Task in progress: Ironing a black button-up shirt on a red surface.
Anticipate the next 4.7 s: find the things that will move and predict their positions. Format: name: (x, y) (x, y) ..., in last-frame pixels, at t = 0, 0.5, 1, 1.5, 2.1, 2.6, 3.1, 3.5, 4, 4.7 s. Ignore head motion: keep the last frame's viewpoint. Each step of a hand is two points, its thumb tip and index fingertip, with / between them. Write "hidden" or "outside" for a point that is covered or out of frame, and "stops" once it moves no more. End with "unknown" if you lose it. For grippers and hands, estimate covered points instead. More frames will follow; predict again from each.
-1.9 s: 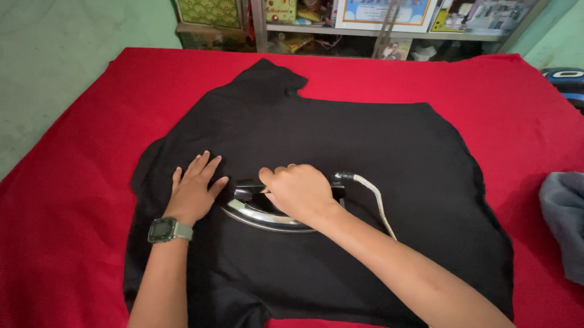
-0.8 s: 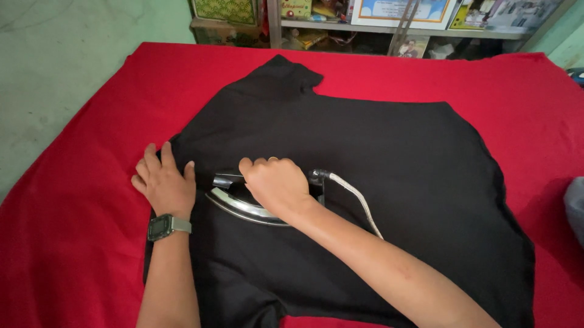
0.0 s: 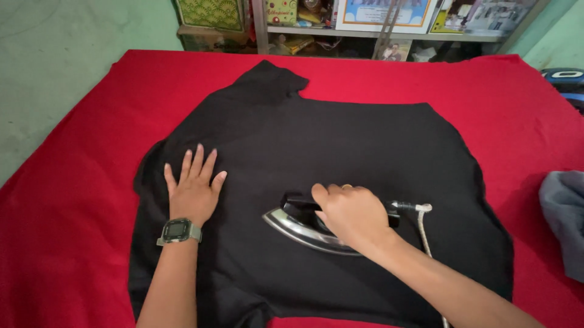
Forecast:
black and chrome clothes iron: (330, 223) (290, 218) (267, 210) (293, 234) (284, 258) (322, 272) (308, 270) (398, 281) (426, 261) (420, 244)
left hand: (221, 170)/(207, 146) (215, 173)/(211, 153) (210, 175)/(206, 156) (212, 174)/(209, 156) (210, 173)/(207, 154) (208, 173)/(203, 153) (242, 179)/(234, 157) (258, 185)/(252, 162) stops
right hand: (320, 215)/(325, 197) (281, 202)/(283, 197) (257, 188)/(259, 189) (275, 226)/(282, 215) (276, 243)/(279, 241) (313, 257)/(315, 252) (297, 255)/(303, 250) (388, 276)/(391, 247) (414, 242)/(423, 221) (407, 231)/(415, 211)

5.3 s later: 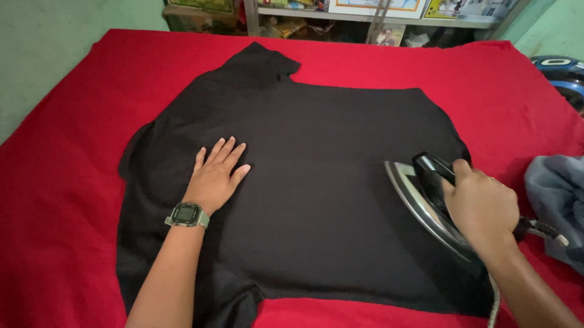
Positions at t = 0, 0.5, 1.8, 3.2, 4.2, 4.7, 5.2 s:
black and chrome clothes iron: (442, 208) (440, 187) (419, 115) (376, 143) (375, 141) (427, 144) (404, 144)
left hand: (248, 168)/(242, 145) (260, 171)/(254, 147) (267, 176)/(262, 152) stops
right hand: (441, 183)/(461, 178) (439, 156)/(458, 156) (413, 93)/(427, 87) (369, 124)/(373, 121) (366, 124)/(370, 113) (422, 126)/(430, 114) (400, 127)/(404, 115)

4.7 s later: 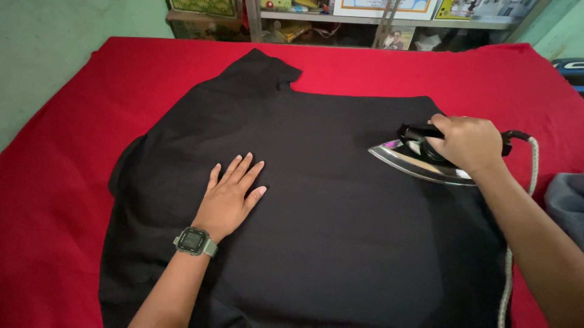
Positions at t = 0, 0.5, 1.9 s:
black and chrome clothes iron: (433, 157) (410, 157) (262, 127)
left hand: (264, 190)/(261, 164) (263, 190)/(259, 163) (210, 169)/(193, 153)
right hand: (428, 139)/(436, 126) (405, 139)/(409, 127) (254, 106)/(257, 100)

